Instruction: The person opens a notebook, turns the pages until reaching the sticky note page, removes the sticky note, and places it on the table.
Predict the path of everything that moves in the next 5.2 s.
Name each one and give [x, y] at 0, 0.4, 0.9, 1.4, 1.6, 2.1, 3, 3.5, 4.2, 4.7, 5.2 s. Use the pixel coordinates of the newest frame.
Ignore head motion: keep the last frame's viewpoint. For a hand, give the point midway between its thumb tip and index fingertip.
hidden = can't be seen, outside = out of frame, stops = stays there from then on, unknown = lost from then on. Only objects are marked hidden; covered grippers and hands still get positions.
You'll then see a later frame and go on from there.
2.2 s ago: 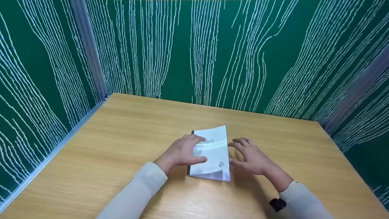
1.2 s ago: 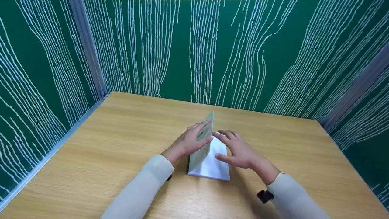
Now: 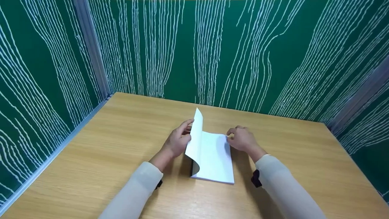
right hand: [235, 136] [233, 138] [233, 138] [233, 138] [234, 136] [235, 131] [220, 131] [211, 135] [210, 134] [226, 134] [233, 136]

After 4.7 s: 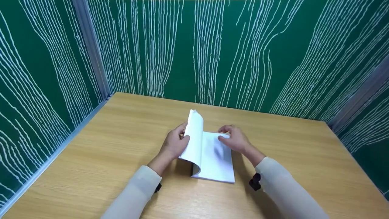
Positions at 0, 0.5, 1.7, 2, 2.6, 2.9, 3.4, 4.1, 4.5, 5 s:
right hand: [226, 133] [233, 136] [235, 139] [234, 138] [234, 134] [231, 129] [222, 131] [210, 137] [205, 137] [212, 135]

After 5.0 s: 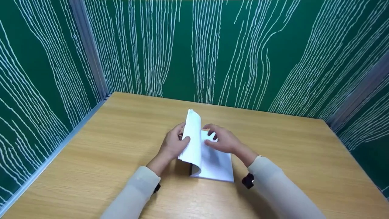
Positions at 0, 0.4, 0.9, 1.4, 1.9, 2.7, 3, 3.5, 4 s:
right hand: [211, 134] [225, 133] [234, 137] [233, 137] [233, 138] [235, 136] [234, 135] [230, 130] [218, 131]

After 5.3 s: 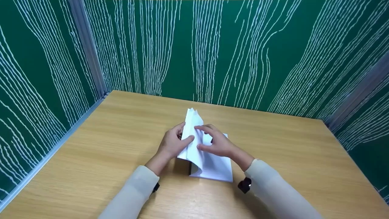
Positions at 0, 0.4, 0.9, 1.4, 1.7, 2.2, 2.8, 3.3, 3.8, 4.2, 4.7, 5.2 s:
right hand: [203, 136] [205, 135] [223, 137] [232, 138] [233, 138] [233, 137] [233, 136] [233, 136] [232, 134] [233, 127] [226, 129] [215, 134]

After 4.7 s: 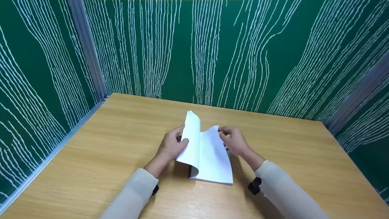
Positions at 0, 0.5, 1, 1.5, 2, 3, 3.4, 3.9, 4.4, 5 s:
right hand: [226, 131] [215, 136] [210, 137] [208, 138] [203, 139] [229, 138] [234, 140] [233, 139] [233, 140] [232, 134]

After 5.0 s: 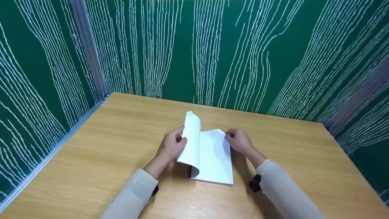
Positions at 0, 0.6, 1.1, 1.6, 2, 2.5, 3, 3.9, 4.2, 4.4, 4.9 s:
right hand: [233, 134] [225, 133] [212, 137] [205, 139] [205, 138] [221, 139] [233, 141] [231, 141] [229, 136] [228, 134] [223, 128]

